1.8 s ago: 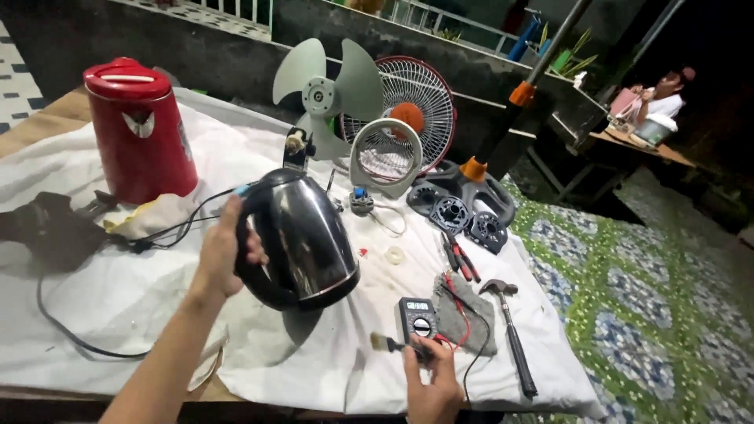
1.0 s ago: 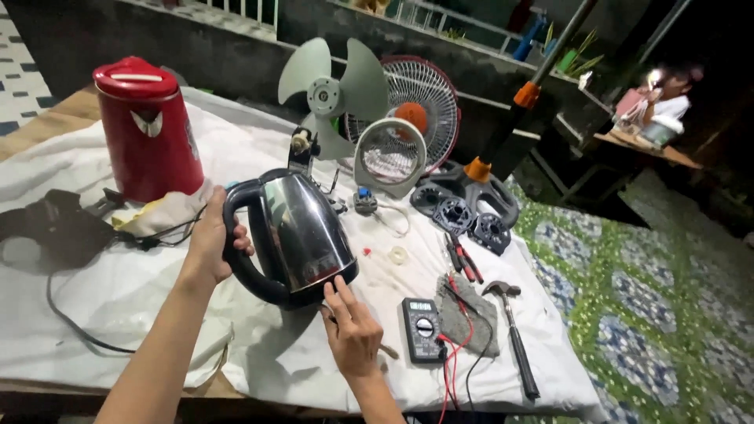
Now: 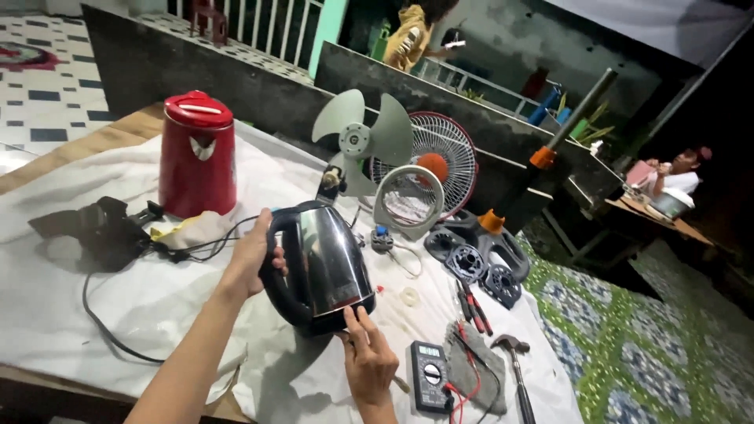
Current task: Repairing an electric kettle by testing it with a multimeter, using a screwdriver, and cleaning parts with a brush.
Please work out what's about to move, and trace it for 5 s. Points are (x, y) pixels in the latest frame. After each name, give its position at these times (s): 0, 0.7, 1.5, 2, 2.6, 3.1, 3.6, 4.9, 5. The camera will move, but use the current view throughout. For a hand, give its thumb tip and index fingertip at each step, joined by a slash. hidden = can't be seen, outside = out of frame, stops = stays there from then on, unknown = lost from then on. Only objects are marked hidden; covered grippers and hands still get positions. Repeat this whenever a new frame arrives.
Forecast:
black and steel electric kettle: (322, 267) (334, 290) (346, 290) stops
small paintbrush: (399, 384) hidden hidden (403, 366) (385, 358) stops
screwdriver: (463, 303) (463, 303) (463, 303) (463, 303) (463, 303) (461, 302) (460, 301) (377, 365) (377, 366)
left hand: (268, 208)/(278, 240) (352, 321)/(316, 250) (361, 322)/(346, 286) (351, 327)/(338, 276) (345, 324)/(332, 268) (353, 331)/(335, 265) stops
right hand: (344, 331)/(348, 311) (362, 323)/(364, 296) (375, 323)/(382, 303) (334, 401)/(348, 408) (463, 383)/(469, 366) (460, 316)/(462, 309) (462, 307)/(466, 309) (378, 390)/(379, 365) (379, 389)/(379, 365)

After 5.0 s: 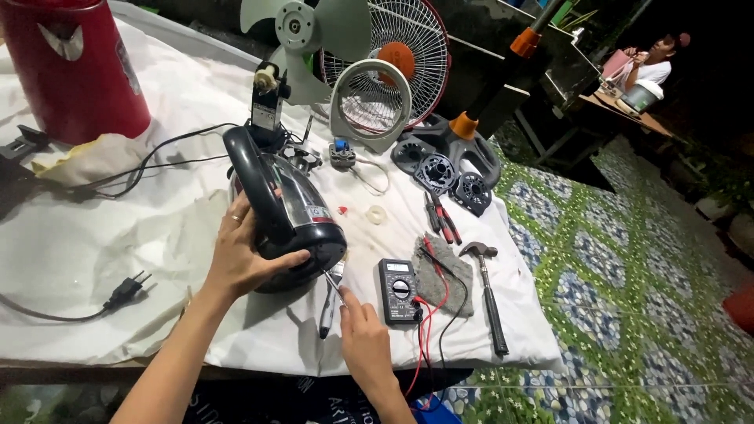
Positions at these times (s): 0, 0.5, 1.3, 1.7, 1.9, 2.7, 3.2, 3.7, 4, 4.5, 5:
screwdriver: (339, 290) (339, 290) (340, 295) (332, 304) (329, 290) (322, 293) (321, 293) (318, 294) (316, 301) (324, 302) (315, 318)
right hand: (344, 311)/(342, 288) (346, 311)/(343, 289) (341, 301)/(337, 287) (334, 313)/(334, 294) (333, 308)/(332, 283) (327, 308)/(326, 284) (330, 303)/(325, 284) (320, 303)/(319, 280) (319, 300)/(310, 294) (325, 307)/(326, 292) (316, 323)/(311, 304)

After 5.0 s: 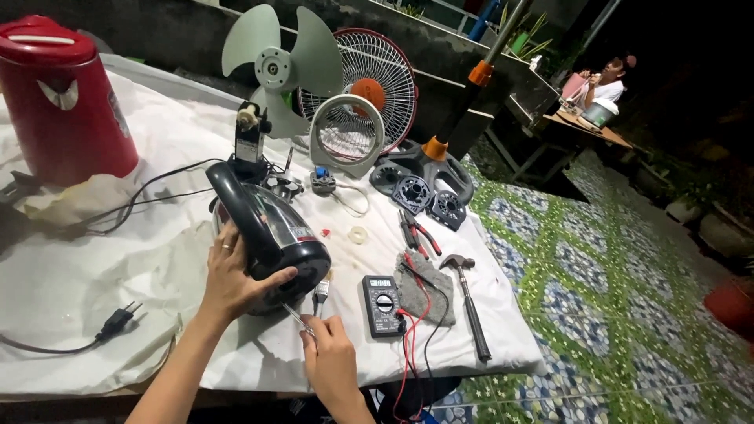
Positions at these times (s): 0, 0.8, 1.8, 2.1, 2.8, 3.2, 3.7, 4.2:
screwdriver: (305, 326) (306, 325) (298, 326) (298, 331) (311, 314) (307, 308) (314, 304) (359, 248)
left hand: (290, 272)/(257, 216) (289, 272)/(262, 216) (285, 275)/(258, 219) (275, 269)/(254, 220) (280, 267)/(258, 219) (280, 266)/(259, 219) (285, 267)/(260, 220) (306, 271)/(277, 217)
right hand: (307, 336)/(302, 318) (307, 336)/(303, 318) (300, 331)/(295, 321) (297, 334)/(294, 330) (308, 319)/(308, 302) (309, 319)/(308, 301) (321, 303)/(315, 314) (356, 258)/(354, 250)

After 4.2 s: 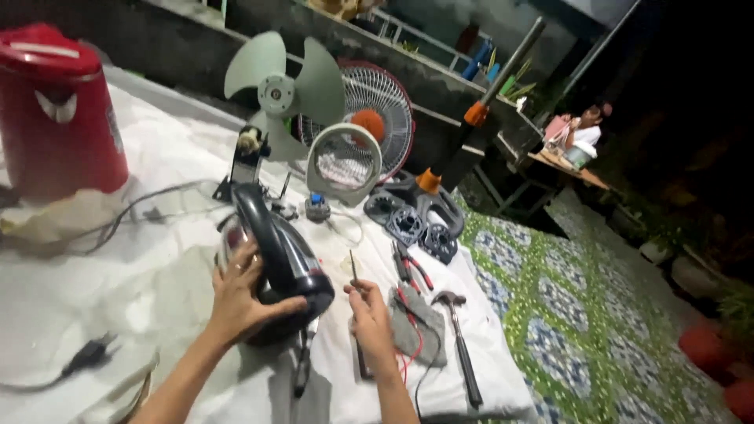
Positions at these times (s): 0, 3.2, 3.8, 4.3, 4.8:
black and steel electric kettle: (278, 269) (308, 241) (306, 244) stops
screwdriver: (356, 283) hidden hidden (338, 305) (351, 306)
left hand: (300, 305)/(274, 246) (301, 226)/(302, 215) (305, 240)/(290, 211) (305, 239)/(297, 224) (307, 243)/(298, 229)

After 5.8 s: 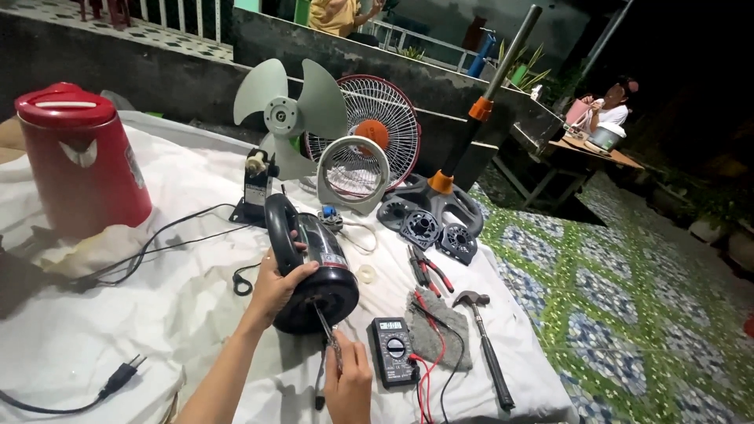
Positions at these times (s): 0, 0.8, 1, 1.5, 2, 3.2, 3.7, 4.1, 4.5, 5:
black and steel electric kettle: (312, 267) (314, 268) (312, 268) (312, 269) (312, 271) (319, 272) (305, 272) (296, 273) (281, 282) (241, 287)
screwdriver: (332, 338) (332, 332) (331, 333) (330, 335) (327, 336) hidden hidden hidden (359, 337) (361, 343)
left hand: (316, 263)/(307, 251) (318, 265)/(303, 238) (316, 266)/(307, 253) (320, 267)/(307, 250) (319, 270)/(307, 251) (324, 271)/(313, 259) (311, 273)/(287, 245) (298, 272)/(274, 247) (275, 280)/(261, 246) (216, 319)/(216, 309)
right hand: (332, 350)/(334, 331) (335, 345)/(338, 333) (335, 338)/(335, 343) (327, 344)/(334, 337) (331, 335)/(329, 346) unknown

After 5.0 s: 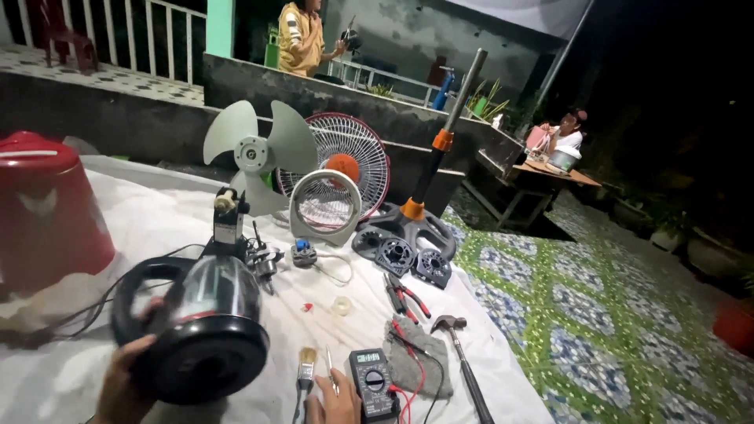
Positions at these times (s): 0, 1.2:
black and steel electric kettle: (203, 327) (232, 323)
left hand: (175, 364)/(175, 353) (206, 328)/(210, 294)

